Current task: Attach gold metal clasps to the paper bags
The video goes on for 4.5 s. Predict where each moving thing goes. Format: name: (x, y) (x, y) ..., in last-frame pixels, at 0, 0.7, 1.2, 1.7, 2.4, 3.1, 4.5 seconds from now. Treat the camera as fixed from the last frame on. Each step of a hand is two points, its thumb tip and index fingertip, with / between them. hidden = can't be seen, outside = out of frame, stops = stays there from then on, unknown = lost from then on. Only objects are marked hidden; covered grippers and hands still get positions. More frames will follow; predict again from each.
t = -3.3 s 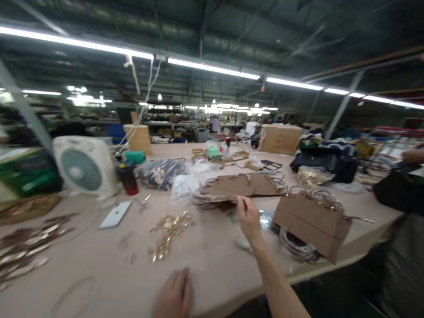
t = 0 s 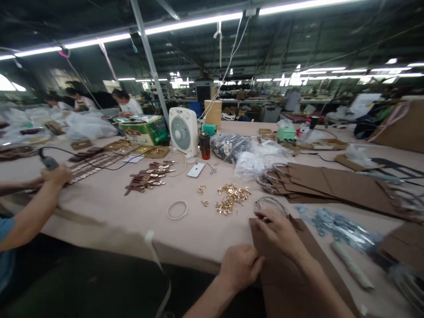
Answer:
brown bag panel with handles: (301, 278) (303, 277) (303, 277) (303, 277) (303, 277) (304, 302) (307, 299)
gold metal clasp: hidden hidden hidden hidden (227, 183) (283, 236) (275, 232)
left hand: (262, 259)/(256, 262) (261, 259)/(257, 261) (260, 258)/(257, 262) (259, 258)/(256, 262) (258, 258)/(259, 262) (264, 235)/(257, 222) (262, 223)/(258, 221)
right hand: (260, 221)/(255, 215) (230, 213)/(225, 210) (225, 213)/(223, 211) (227, 196)/(225, 197) (226, 181)/(222, 180) (288, 237)/(282, 235) (278, 230)/(279, 227)

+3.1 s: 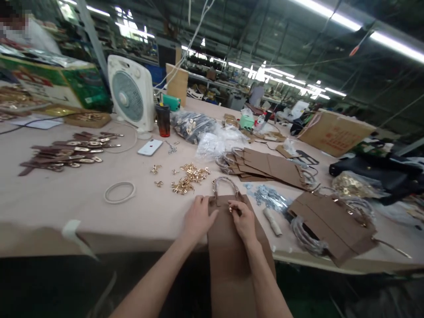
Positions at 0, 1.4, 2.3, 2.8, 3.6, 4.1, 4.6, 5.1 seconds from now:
brown bag panel with handles: (238, 256) (241, 254) (240, 251) (239, 251) (237, 230) (235, 225) (235, 215) (244, 258)
gold metal clasp: (231, 209) (224, 207) (223, 204) (221, 204) (216, 210) stops
left hand: (215, 211)/(210, 200) (214, 200)/(211, 199) (214, 202)/(212, 201) (214, 205)/(214, 203) (209, 208)/(210, 209) (208, 207)/(209, 209) (208, 209)/(211, 204) (212, 212)/(211, 203)
right hand: (234, 210)/(230, 209) (227, 205)/(229, 203) (223, 208)/(224, 207) (221, 208)/(221, 204) (219, 206)/(220, 200) (186, 174)/(181, 172) (171, 176)/(167, 173) (167, 204)/(165, 204)

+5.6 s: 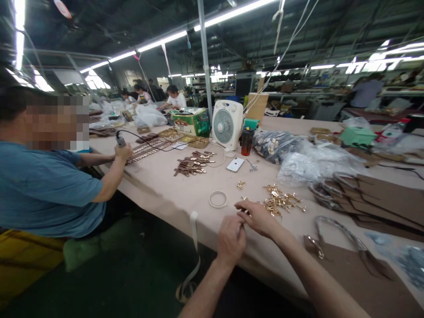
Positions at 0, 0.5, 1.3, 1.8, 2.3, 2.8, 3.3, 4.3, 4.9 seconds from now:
gold metal clasp: hidden (261, 222) (261, 222) (261, 222) (261, 222) (324, 253) (354, 268) (347, 268) (348, 269)
left hand: (240, 228)/(245, 224) (219, 211)/(225, 202) (233, 215)/(235, 215) (233, 213)/(233, 213) unknown
right hand: (241, 213)/(235, 208) (228, 208)/(226, 205) (236, 217)/(236, 216) (231, 227)/(229, 224) (306, 262)/(298, 258) (414, 301)/(405, 297) (379, 277)/(366, 264) (368, 279)/(363, 269) (366, 279)/(354, 270)

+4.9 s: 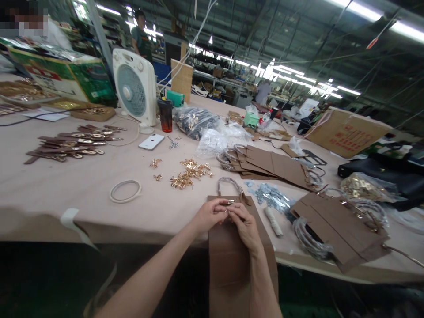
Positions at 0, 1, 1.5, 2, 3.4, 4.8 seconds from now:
gold metal clasp: (229, 210) (235, 211) (237, 210) (231, 210) (227, 210) (232, 215)
left hand: (229, 215)/(229, 204) (232, 223)/(233, 205) (233, 217)/(234, 201) (233, 216)/(235, 204) (228, 212)/(229, 208) (231, 217)/(236, 212)
right hand: (231, 213)/(226, 210) (238, 207)/(234, 208) (238, 209)/(239, 206) (233, 207)/(230, 210) (233, 214)/(231, 214) (244, 211)/(232, 212)

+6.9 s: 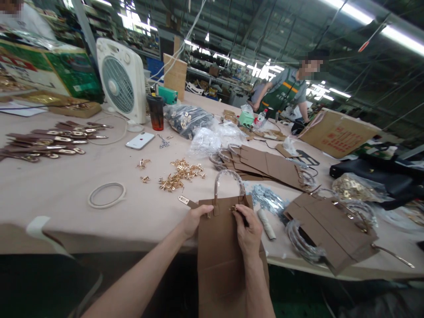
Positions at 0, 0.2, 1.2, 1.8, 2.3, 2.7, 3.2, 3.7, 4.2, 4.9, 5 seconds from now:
left hand: (213, 207)/(222, 211) (212, 203)/(211, 192) (222, 211)/(225, 211) (224, 213)/(224, 211) (224, 214)/(225, 211) (226, 216)/(227, 212) (225, 216)/(225, 216) (212, 202)/(212, 193) (211, 203)/(208, 194) (215, 209)/(217, 201) (217, 211)/(220, 203)
right hand: (238, 214)/(236, 208) (237, 214)/(236, 208) (226, 216)/(225, 210) (228, 215)/(229, 209) (227, 215)/(229, 210) (229, 215)/(230, 210) (228, 216)/(229, 212) (238, 213)/(239, 208) (234, 214)/(231, 209) (234, 216)/(228, 207) (235, 216)/(228, 206)

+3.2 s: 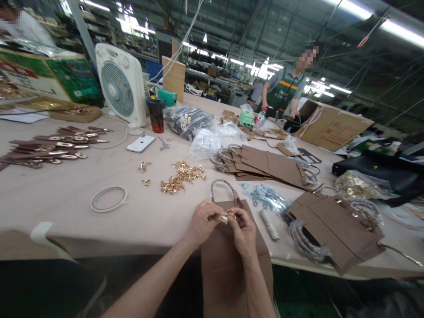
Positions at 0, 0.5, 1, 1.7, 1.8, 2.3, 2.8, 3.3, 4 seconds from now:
left hand: (226, 218)/(227, 217) (214, 204)/(213, 195) (213, 205)/(210, 195) (217, 211)/(218, 202) (218, 212)/(221, 204) stops
right hand: (230, 217)/(231, 213) (240, 214)/(241, 208) (236, 215)/(233, 210) (236, 217)/(229, 208) (237, 217)/(230, 207) (236, 217)/(228, 208) (234, 217)/(227, 209) (236, 217)/(226, 209) (237, 221)/(227, 209)

